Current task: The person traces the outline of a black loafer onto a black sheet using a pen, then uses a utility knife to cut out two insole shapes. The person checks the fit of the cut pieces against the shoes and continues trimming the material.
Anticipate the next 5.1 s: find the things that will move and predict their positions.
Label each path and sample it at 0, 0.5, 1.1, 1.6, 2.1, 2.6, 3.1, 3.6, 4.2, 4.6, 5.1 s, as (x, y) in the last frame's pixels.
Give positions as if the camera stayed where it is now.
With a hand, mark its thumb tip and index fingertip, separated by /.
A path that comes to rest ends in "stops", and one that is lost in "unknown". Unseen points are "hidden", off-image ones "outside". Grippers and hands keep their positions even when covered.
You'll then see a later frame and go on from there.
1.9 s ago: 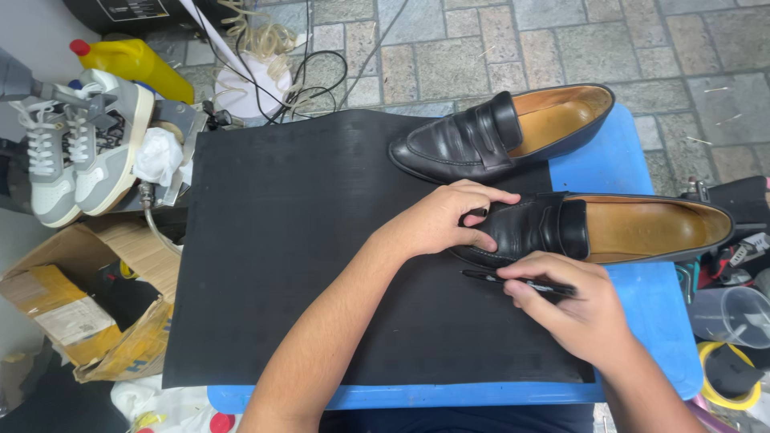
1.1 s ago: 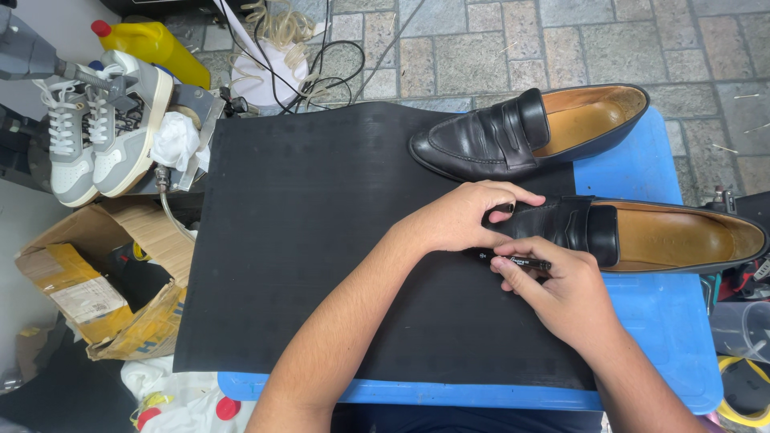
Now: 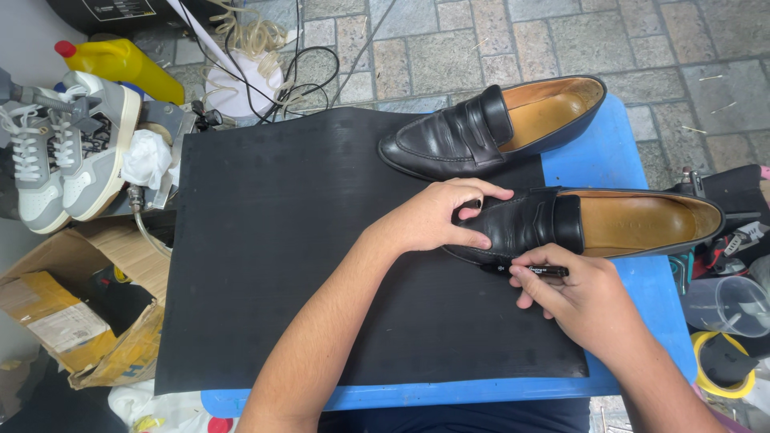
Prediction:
black leather loafer: (577, 225) (579, 224) (574, 220) (572, 218) (575, 245) (592, 224) (591, 228) (574, 241) (568, 236) (567, 230) (571, 227)
black pen: (529, 271) (563, 272) (598, 261) (636, 278) (480, 207) (443, 224) (445, 213) (475, 196) (517, 184) (549, 175) (594, 171)
left hand: (484, 247)/(470, 223) (484, 248)/(521, 186) (479, 244)/(456, 221) (479, 242)/(507, 202) (517, 284)/(514, 255) (511, 290)/(517, 251) (511, 290)/(514, 256) (515, 284)/(513, 249) (509, 284)/(508, 250) stops
right hand: (521, 276)/(517, 269) (554, 276)/(550, 269) (576, 264)/(602, 256) (627, 273)/(646, 272) (478, 225)/(475, 216) (440, 240)/(439, 233) (440, 228)/(435, 224) (470, 207)/(458, 199) (511, 196)/(505, 183) (544, 186)/(540, 176) (584, 180)/(581, 172)

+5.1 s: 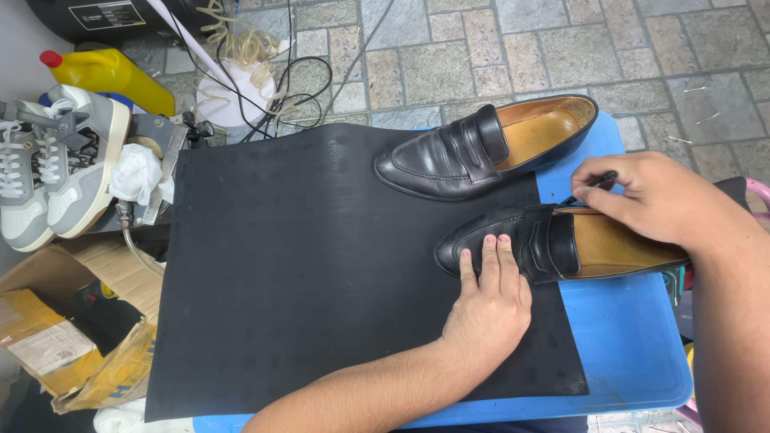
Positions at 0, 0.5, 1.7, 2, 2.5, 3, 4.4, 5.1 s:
black leather loafer: (568, 243) (567, 242) (567, 242) (566, 246) (578, 238) (617, 95) (622, 158) (622, 158)
black leather loafer: (487, 147) (487, 147) (487, 147) (487, 147) (494, 147) (525, 215) (568, 159) (577, 162)
black rubber sheet: (355, 267) (355, 267) (355, 267) (355, 267) (355, 267) (355, 267) (339, 290) (344, 288)
black pen: (590, 188) (672, 259) (426, 206) (386, 198) (433, 108) (451, 147) (313, 244) (336, 120)
left hand: (503, 300)/(502, 268) (511, 285)/(508, 261) (398, 237)/(386, 241) (374, 238)/(359, 216) (442, 202)/(411, 140) (446, 243)/(413, 183) (352, 310)/(298, 286) (352, 186)/(318, 154)
right hand: (580, 197)/(577, 188) (687, 256)/(660, 255) (610, 237)/(593, 212) (596, 271)/(599, 248) (627, 274)/(627, 260) (643, 161)/(654, 154) (615, 205)/(632, 180) (496, 277)/(528, 225)

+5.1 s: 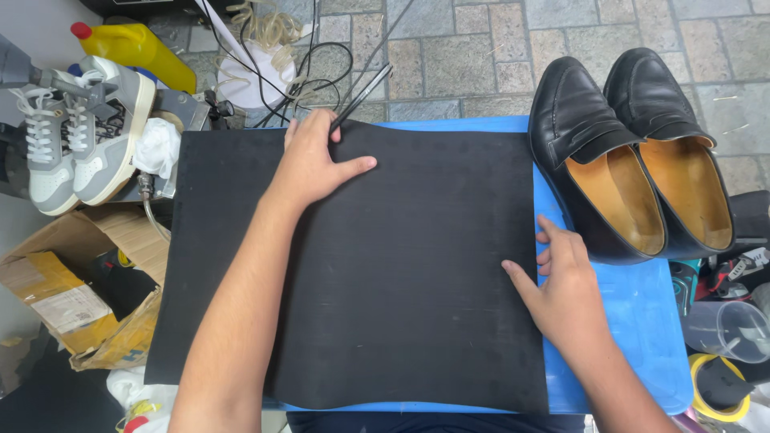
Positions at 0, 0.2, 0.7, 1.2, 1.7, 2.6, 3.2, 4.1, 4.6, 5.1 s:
black leather loafer: (671, 147) (671, 147) (671, 147) (671, 147) (671, 147) (671, 147) (593, 173) hidden hidden hidden
black rubber sheet: (359, 265) (357, 260) (364, 222) (363, 221) (380, 168) (428, 127) (437, 129) (334, 205) (320, 201) (332, 184)
black pen: (360, 97) (348, 75) (386, 37) (450, 84) (410, 81) (448, 106) (442, 102) (341, 161) (316, 186) (370, 204)
left hand: (371, 166)/(339, 132) (365, 165)/(323, 123) (373, 135)/(339, 84) (405, 127)/(406, 104) (397, 113)/(402, 92) (442, 122)/(436, 122) (446, 119)/(435, 118) (349, 193)/(321, 195) (313, 225)/(288, 220) (351, 233)/(330, 229)
right hand: (510, 267)/(546, 217) (504, 264)/(527, 210) (474, 325)/(464, 287) (485, 342)/(478, 318) (608, 273)/(593, 262) (514, 206)/(512, 196) (520, 203)/(518, 190) unknown

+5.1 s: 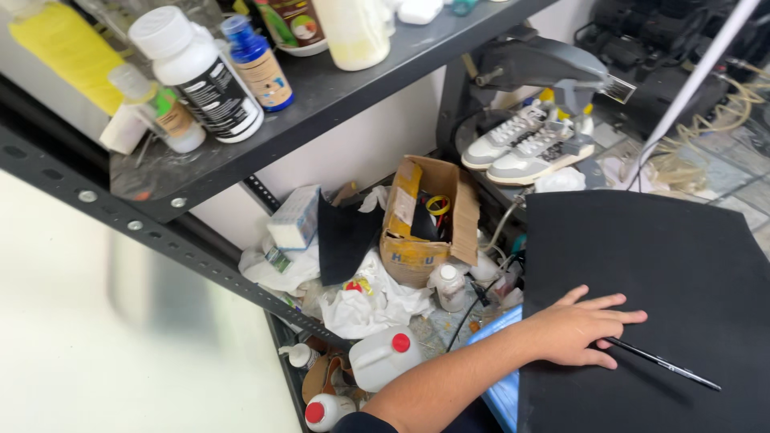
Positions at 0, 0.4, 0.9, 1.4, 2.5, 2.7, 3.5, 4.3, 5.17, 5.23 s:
black rubber sheet: (644, 319) (640, 289) (636, 274) (662, 302) (664, 355) (661, 354) (643, 365) (743, 333) (732, 358) (729, 359)
black pen: (662, 363) (644, 333) (626, 337) (616, 321) (527, 136) (521, 121) hidden outside outside hidden
left hand: (608, 364)/(590, 342) (596, 346)/(575, 328) (600, 346)/(574, 333) (575, 326)/(563, 326) (504, 146)/(505, 138) (496, 140)/(500, 127) (538, 157)/(515, 157) outside outside outside

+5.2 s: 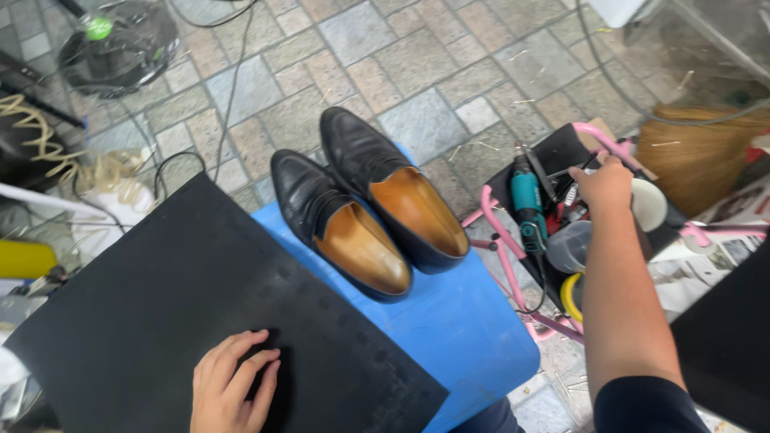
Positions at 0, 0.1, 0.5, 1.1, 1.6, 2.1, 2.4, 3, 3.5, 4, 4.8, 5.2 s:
black rubber sheet: (223, 331) (219, 336) (244, 371) (239, 376) (214, 385) (194, 387) (168, 393) stops
folding utility knife: (563, 207) (563, 207) (472, 277) (352, 369) outside (227, 429) outside outside outside outside outside outside
left hand: (275, 364)/(272, 353) (261, 370)/(256, 359) (112, 432)/outside outside outside outside outside outside outside/(206, 432) outside/(198, 432) outside/(204, 430) outside/(203, 430)

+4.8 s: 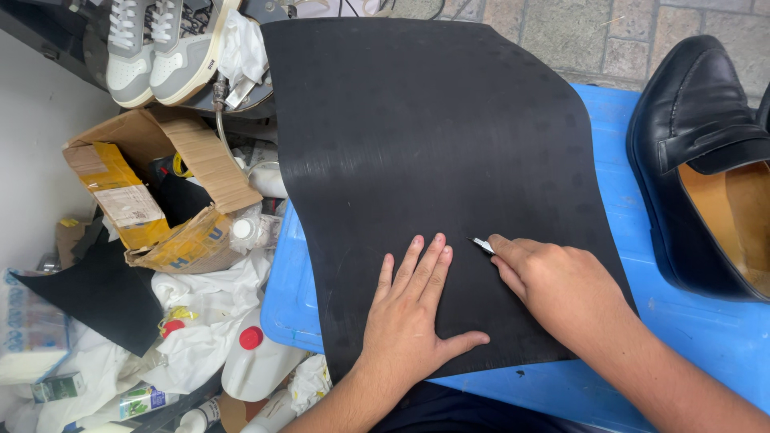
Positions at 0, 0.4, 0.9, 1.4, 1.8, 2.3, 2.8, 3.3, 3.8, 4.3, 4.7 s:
black rubber sheet: (439, 198) (439, 198) (439, 198) (439, 198) (440, 195) (443, 194) (443, 194) (443, 194) (443, 194) (445, 202) (460, 210)
folding utility knife: (486, 247) (499, 255) (517, 275) (534, 301) (549, 272) (556, 284) (563, 312) (562, 340) (564, 356) (624, 358) (630, 335)
left hand: (489, 344)/(443, 249) (489, 345)/(442, 248) (488, 342)/(442, 248) (488, 354)/(450, 254) (496, 355)/(491, 256) (501, 347)/(499, 259) (502, 349)/(497, 259) (503, 349)/(496, 259) (504, 350)/(497, 258) (450, 295)/(432, 247) (363, 212)/(316, 179)
right hand: (496, 266)/(493, 239) (507, 275)/(505, 247) (516, 293)/(520, 269) (533, 319)/(537, 292) (555, 290)/(554, 267) (559, 305)/(562, 280) (562, 331)/(571, 309) (562, 360)/(573, 340) (563, 377)/(575, 355) (616, 360)/(613, 366) (593, 335)/(625, 341)

